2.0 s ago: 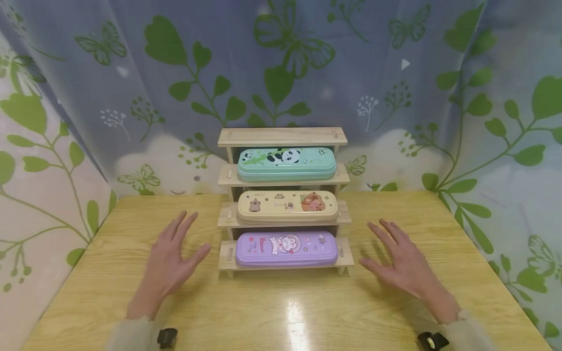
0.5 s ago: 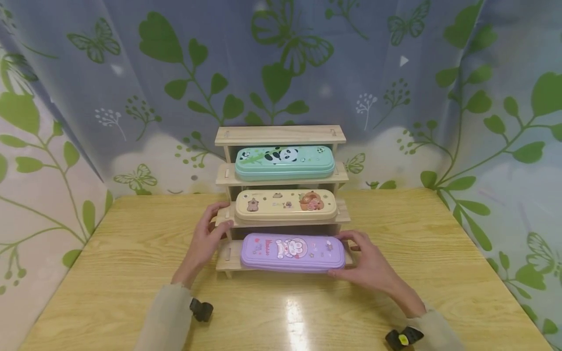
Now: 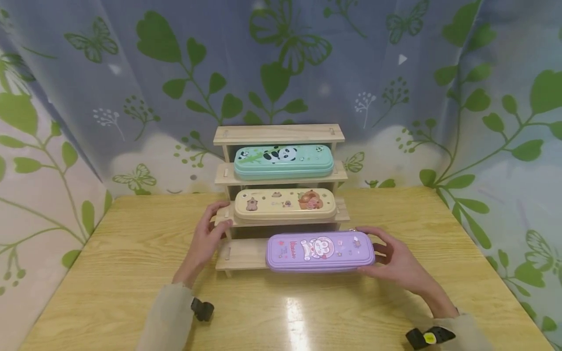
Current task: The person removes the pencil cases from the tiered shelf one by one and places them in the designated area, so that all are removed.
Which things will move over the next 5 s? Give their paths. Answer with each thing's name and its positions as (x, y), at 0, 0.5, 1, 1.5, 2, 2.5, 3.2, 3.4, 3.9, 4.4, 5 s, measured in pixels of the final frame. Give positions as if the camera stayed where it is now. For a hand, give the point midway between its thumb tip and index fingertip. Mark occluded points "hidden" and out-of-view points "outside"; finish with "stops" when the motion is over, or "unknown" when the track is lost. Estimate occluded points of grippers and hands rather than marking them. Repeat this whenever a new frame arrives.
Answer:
purple bunny pencil case: (321, 251) (354, 252) (396, 247) (406, 228) (388, 213) (373, 219) (369, 222) stops
cream cartoon pencil case: (284, 204) (284, 204) (284, 204) (284, 204) (284, 204) (284, 204) (284, 204) (284, 204) (284, 204) (286, 204) (314, 211)
right hand: (354, 245) (387, 247) (431, 248) (437, 240) (405, 227) (388, 239) (384, 226) (367, 220) (333, 206) (321, 205) (348, 213)

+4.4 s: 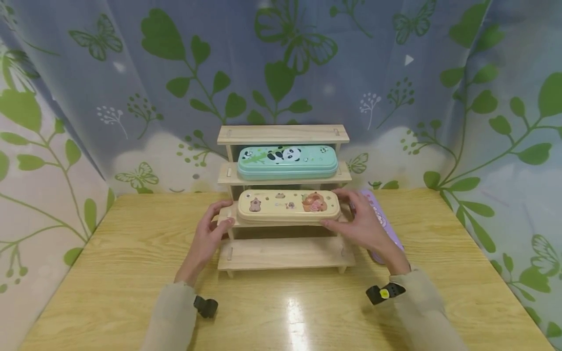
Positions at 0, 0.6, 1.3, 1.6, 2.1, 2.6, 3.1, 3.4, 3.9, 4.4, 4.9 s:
cream cartoon pencil case: (289, 205) (318, 212) (380, 216) (410, 218) (432, 209) (425, 216) (416, 221) stops
right hand: (324, 206) (352, 215) (412, 226) (441, 231) (449, 229) (435, 231) (427, 233) (424, 222) (384, 190) (348, 170) (329, 161)

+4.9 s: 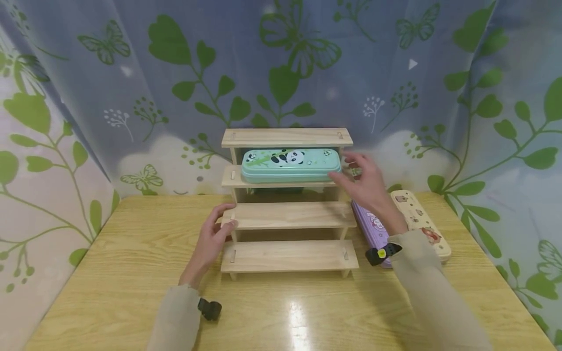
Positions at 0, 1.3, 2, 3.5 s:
mint green panda pencil case: (292, 163) (292, 177) (330, 179) (446, 206)
right hand: (333, 164) (328, 186) (363, 197) (466, 230)

